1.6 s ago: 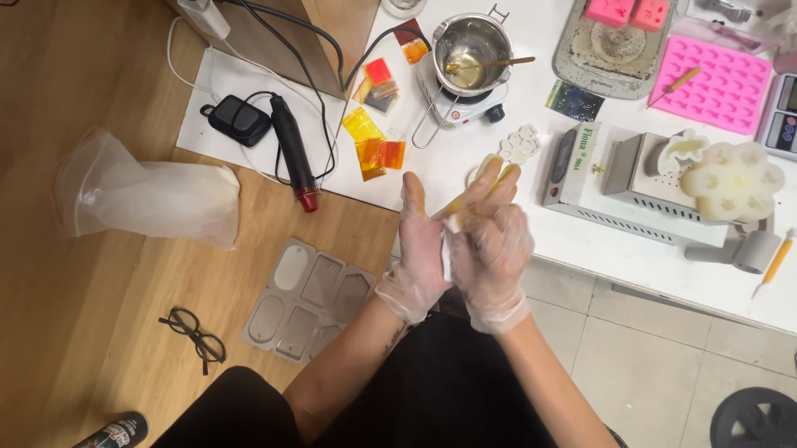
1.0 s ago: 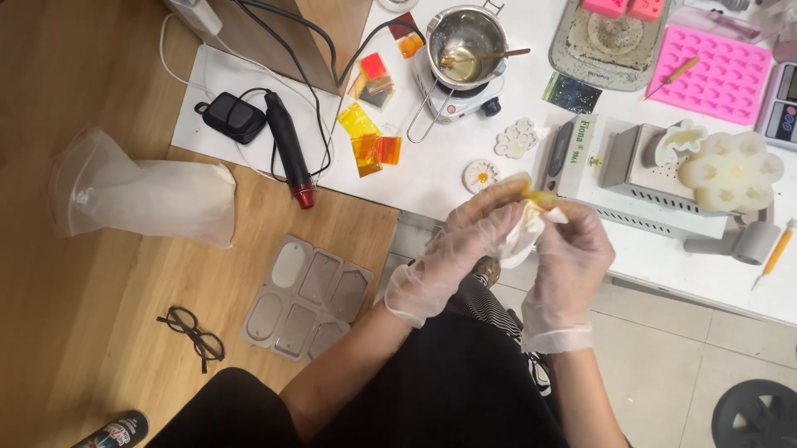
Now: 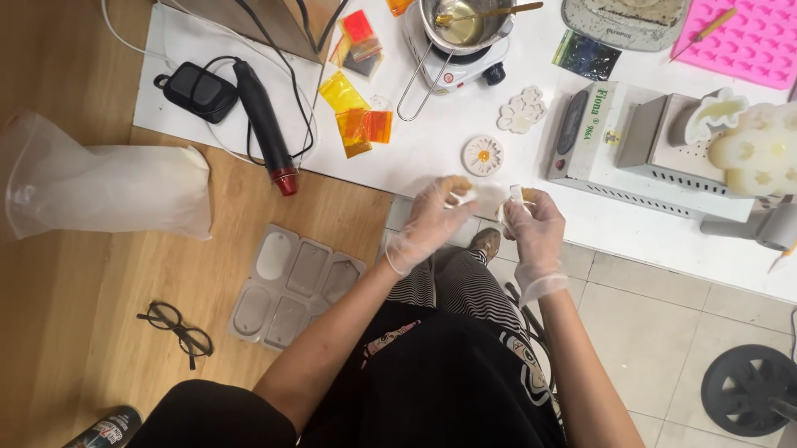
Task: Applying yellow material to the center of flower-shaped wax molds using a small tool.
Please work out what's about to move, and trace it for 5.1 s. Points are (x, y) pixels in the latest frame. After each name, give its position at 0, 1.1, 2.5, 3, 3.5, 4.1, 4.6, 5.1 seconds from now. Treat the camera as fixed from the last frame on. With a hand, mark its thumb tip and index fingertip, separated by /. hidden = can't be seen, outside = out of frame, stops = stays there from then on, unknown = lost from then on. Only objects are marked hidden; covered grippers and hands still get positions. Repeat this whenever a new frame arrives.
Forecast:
crumpled white tissue: (493, 202) (485, 178) (486, 174) (501, 191) (491, 189) (453, 238) (440, 209) (485, 200)
left hand: (484, 200)/(472, 184) (479, 164)/(472, 135) (480, 165)/(473, 136) (479, 168)/(471, 138) (489, 141)/(497, 175) (453, 219)/(461, 219) (413, 176)/(442, 173) (477, 203)/(484, 213)
right hand: (506, 204)/(516, 193) (482, 166)/(489, 167) (484, 168)/(488, 163) (507, 176)/(510, 173) (496, 178)/(506, 176) (446, 230)/(458, 239) (456, 215)/(459, 186) (538, 167)/(526, 174)

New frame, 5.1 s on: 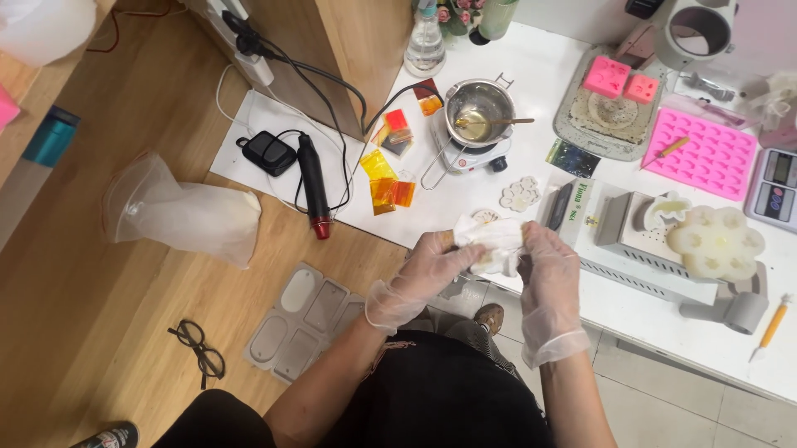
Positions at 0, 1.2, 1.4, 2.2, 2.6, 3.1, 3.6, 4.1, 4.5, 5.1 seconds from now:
crumpled white tissue: (488, 244) (550, 189) (540, 190) (506, 196) (491, 198) (456, 196) (421, 203) (399, 191) (399, 131) (421, 126)
left hand: (482, 242)/(487, 252) (449, 195)/(536, 212) (435, 194)/(509, 203) (446, 215)/(529, 223) (502, 212)/(481, 191) (487, 203)/(468, 199) (427, 182)/(449, 204) (421, 183)/(416, 228) (344, 133)/(373, 130) (368, 205)/(366, 230)
right hand: (528, 224)/(519, 230) (582, 178)/(538, 175) (462, 234)/(460, 217) (496, 215)/(496, 256) (634, 200)/(539, 141) (600, 205)/(566, 167) (452, 237)/(443, 198) (442, 287)/(434, 269) (578, 310)/(562, 292) (567, 310)/(551, 294)

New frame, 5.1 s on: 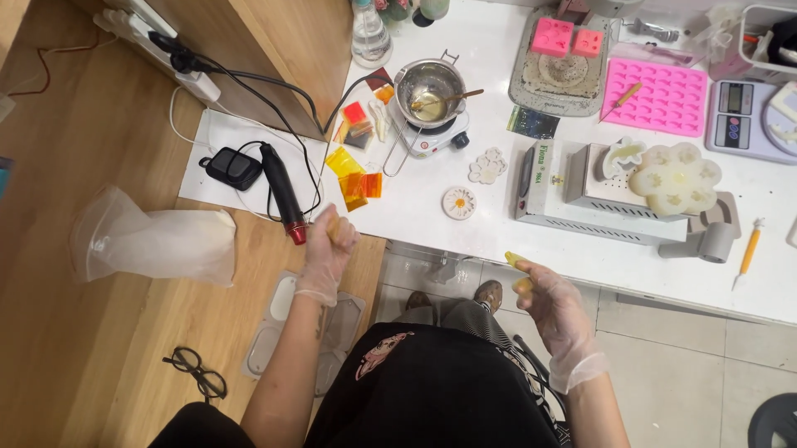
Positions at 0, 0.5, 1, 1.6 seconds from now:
left hand: (330, 204)/(331, 229) (386, 232)/(388, 232) (388, 222)/(390, 220) (493, 179)/(503, 179)
right hand: (535, 274)/(520, 262) (515, 268)/(503, 258) (683, 290)/(679, 290) outside

